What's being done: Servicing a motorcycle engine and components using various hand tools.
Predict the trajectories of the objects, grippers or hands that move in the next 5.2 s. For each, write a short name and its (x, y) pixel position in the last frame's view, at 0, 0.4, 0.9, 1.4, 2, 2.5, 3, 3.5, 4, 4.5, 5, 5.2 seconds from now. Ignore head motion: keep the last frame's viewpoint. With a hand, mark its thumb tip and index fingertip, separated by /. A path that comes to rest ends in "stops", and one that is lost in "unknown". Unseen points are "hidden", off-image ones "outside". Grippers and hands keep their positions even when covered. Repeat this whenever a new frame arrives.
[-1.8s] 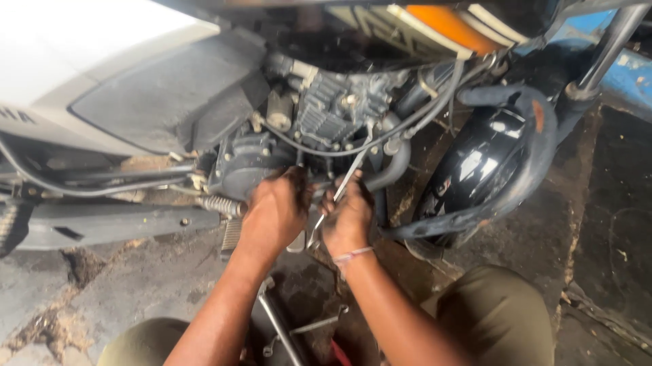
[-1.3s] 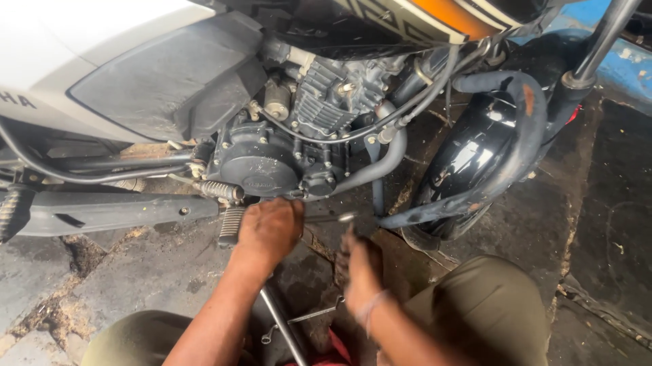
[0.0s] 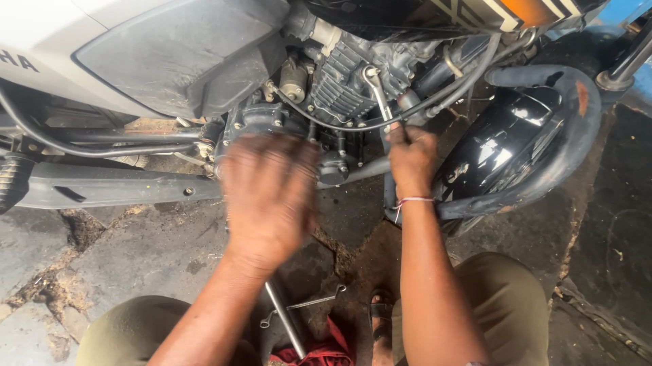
long silver ring spanner: (387, 117) (373, 127) (368, 123) (358, 124) (383, 119) (368, 126) (369, 120) (379, 115) (372, 122) (386, 114) (338, 121) (358, 126)
left hand: (309, 176)/(312, 144) (278, 167)/(270, 156) (264, 174)/(265, 155) (261, 179)/(265, 157) stops
right hand: (393, 121)/(392, 135) (366, 134)/(363, 141) (375, 132)/(362, 147) (355, 136)/(355, 139) (392, 122)/(390, 138) (366, 130)/(363, 136) (372, 127)/(360, 139) (374, 130)/(373, 135) (377, 129)/(362, 147) (392, 117)/(389, 135) (338, 120)/(328, 124) (358, 132)/(347, 136)

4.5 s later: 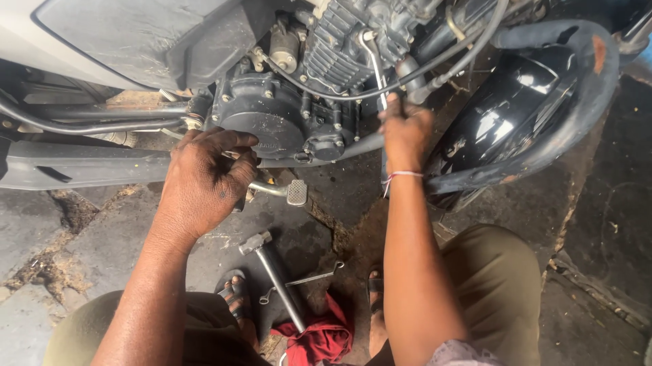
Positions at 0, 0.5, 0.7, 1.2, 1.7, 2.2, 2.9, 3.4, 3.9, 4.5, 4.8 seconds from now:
long silver ring spanner: (383, 89) (332, 98) (353, 104) (374, 92) (377, 92) (370, 97) (390, 88) (379, 96) stops
right hand: (390, 93)/(386, 113) (331, 98)/(322, 102) (353, 109)/(342, 114) (375, 102)/(374, 114) (387, 101)/(384, 113) (368, 103)/(361, 113) (397, 91)/(399, 106) (388, 98)/(382, 108) (386, 99)/(383, 103) (388, 95)/(382, 107) (384, 104)/(380, 111)

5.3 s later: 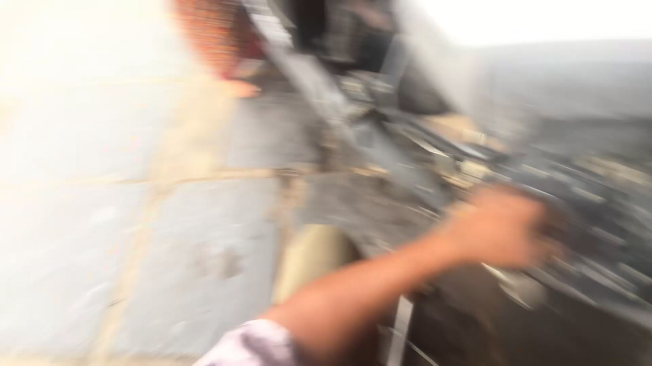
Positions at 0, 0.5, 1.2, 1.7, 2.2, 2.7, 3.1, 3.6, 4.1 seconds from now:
kick-start lever with ribbed rubber grip: hidden hidden (414, 190) (405, 187) (383, 180) stops
left hand: (548, 251)/(545, 224) (519, 248)/(528, 222) (460, 247)/(490, 234) (469, 245)/(487, 236) (451, 218)/(452, 181) (448, 230)/(448, 196) (448, 229)/(446, 194) stops

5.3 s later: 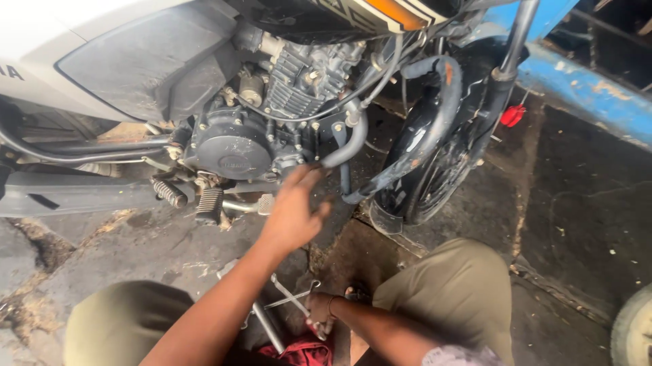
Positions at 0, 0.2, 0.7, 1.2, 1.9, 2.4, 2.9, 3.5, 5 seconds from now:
grey spark plug cap with cable: (360, 110) (360, 110) (387, 95) (425, 81) (481, 43) (477, 57) (351, 75) (311, 48) hidden
left hand: (323, 202)/(321, 170) (361, 166)/(350, 123) (396, 115)/(380, 86) (424, 57)/(434, 38) (453, 41)/(456, 35) (446, 47)/(453, 39) (367, 53)/(378, 32) (292, 131)/(306, 92) unknown
right hand: (310, 320)/(311, 319) (305, 299)/(300, 293) (369, 222)/(371, 211) (421, 101)/(467, 60) (501, 59)/(501, 31) (491, 54)/(489, 71) (360, 70)/(351, 38) (309, 55)/(309, 43) (269, 250)/(267, 251)

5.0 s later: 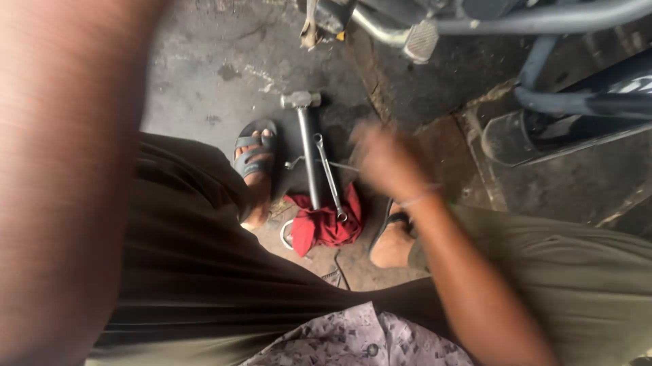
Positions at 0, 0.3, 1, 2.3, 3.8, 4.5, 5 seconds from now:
red cloth rag: (324, 223) (325, 210) (445, 259) outside (367, 154) (338, 202) hidden
right hand: (362, 149)/(358, 148) (344, 249)/(331, 237) (456, 227)/(456, 213) outside (371, 159)/(372, 140) (378, 36)/(400, 30) (479, 11)/outside

